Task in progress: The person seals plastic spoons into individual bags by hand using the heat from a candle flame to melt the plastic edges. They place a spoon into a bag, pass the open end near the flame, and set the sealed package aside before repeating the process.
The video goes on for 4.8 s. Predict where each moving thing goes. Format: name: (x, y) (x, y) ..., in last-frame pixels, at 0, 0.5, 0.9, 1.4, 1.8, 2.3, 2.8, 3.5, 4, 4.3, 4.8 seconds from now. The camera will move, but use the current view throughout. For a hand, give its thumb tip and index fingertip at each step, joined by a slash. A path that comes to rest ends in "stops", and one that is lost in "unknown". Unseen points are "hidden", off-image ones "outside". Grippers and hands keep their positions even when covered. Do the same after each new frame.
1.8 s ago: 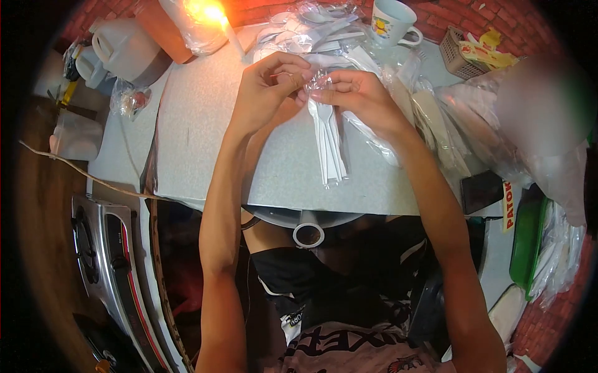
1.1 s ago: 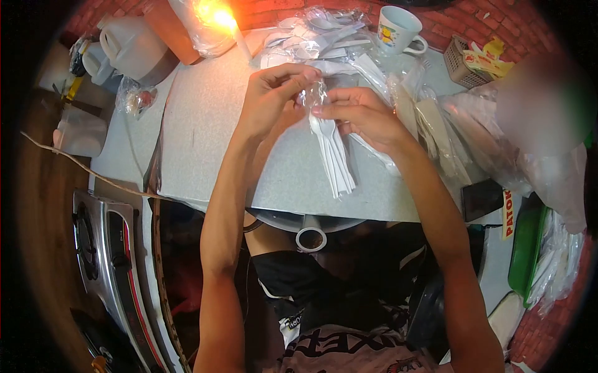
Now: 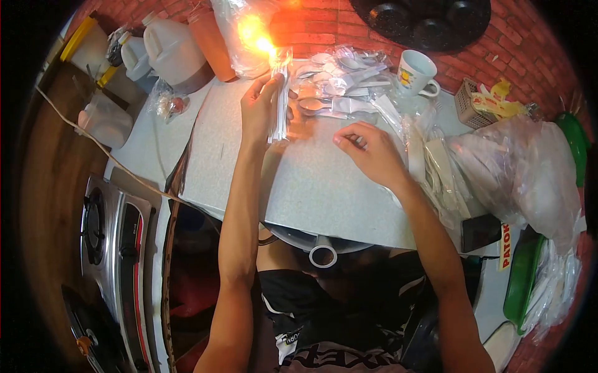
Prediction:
clear bag of white plastic cutlery: (279, 98) (274, 93) (271, 92) (263, 95) (273, 108) (367, 159) (361, 169) (358, 173) (356, 179) (354, 183) (369, 106)
left hand: (277, 75)/(286, 78) (271, 70)/(282, 74) (265, 68)/(281, 77) (256, 70)/(271, 78) (262, 78)/(273, 82) (357, 124)/(358, 124) (351, 120)/(354, 125) (353, 126)/(356, 131) (357, 129)/(357, 136) (360, 136)/(358, 142) (310, 91)/(311, 88)
right hand: (339, 140)/(341, 138) (339, 143)/(341, 142) (338, 144)/(341, 142) (339, 145)/(341, 144) (342, 139)/(344, 137) (368, 113)/(364, 115) (374, 108)/(363, 111) (368, 112)/(360, 119) (366, 116)/(359, 115) (359, 125)/(355, 127) (415, 94)/(407, 84)

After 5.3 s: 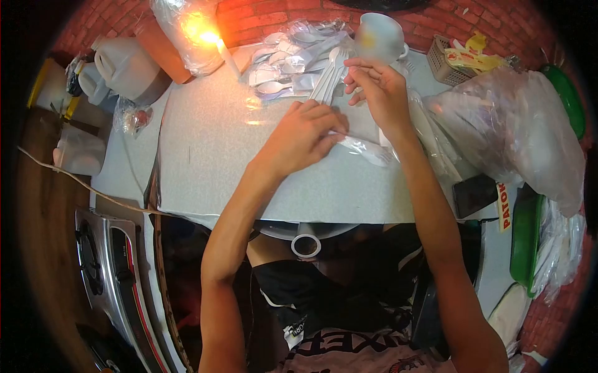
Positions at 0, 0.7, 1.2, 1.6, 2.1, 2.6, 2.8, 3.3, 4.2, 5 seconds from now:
clear bag of white cutlery with napkin: (357, 146) (320, 114) (320, 119) (310, 110) (317, 115) (311, 116) (307, 110) (304, 122) (302, 123) (302, 131)
left hand: (336, 140)/(340, 130) (307, 112)/(307, 101) (308, 118)/(307, 115) (298, 108)/(302, 104) (309, 116)/(310, 109) (302, 111)/(300, 112) (297, 104)/(297, 94) (300, 112)/(297, 96) (300, 125)/(288, 107) (302, 134)/(290, 107)
right hand: (355, 70)/(346, 66) (326, 105)/(323, 103) (323, 108)/(319, 106) (342, 84)/(333, 72) (323, 108)/(322, 106) (318, 102)/(312, 102) (317, 92)/(311, 93) (317, 115)/(321, 108) (316, 105)/(319, 102) (311, 116)/(314, 111)

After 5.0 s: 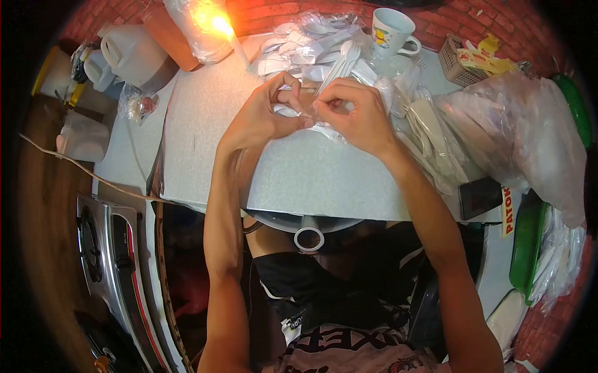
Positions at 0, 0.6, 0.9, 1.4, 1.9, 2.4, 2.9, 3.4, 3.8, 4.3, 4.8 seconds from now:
clear bag of white cutlery with napkin: (311, 122) (319, 90) (307, 100) (308, 100) (306, 101) (299, 92) (356, 156) (350, 151) (348, 151) (342, 156) (339, 159)
left hand: (310, 126)/(299, 98) (311, 89)/(301, 75) (318, 95)/(312, 79) (311, 96)/(308, 79) (308, 97)/(311, 85) (304, 88)/(300, 82) (323, 115)/(320, 110) (325, 94)/(322, 94) (317, 92)/(316, 95) (308, 87)/(307, 91) (317, 89)/(316, 91)
right hand: (320, 108)/(324, 103) (336, 81)/(331, 85) (325, 90)/(325, 87) (330, 88)/(336, 88) (334, 87)/(335, 87) (368, 64)/(362, 67) (342, 74)/(332, 77) (353, 72)/(337, 72) (378, 59)/(357, 53) (328, 126)/(321, 90) (329, 92)/(325, 76)

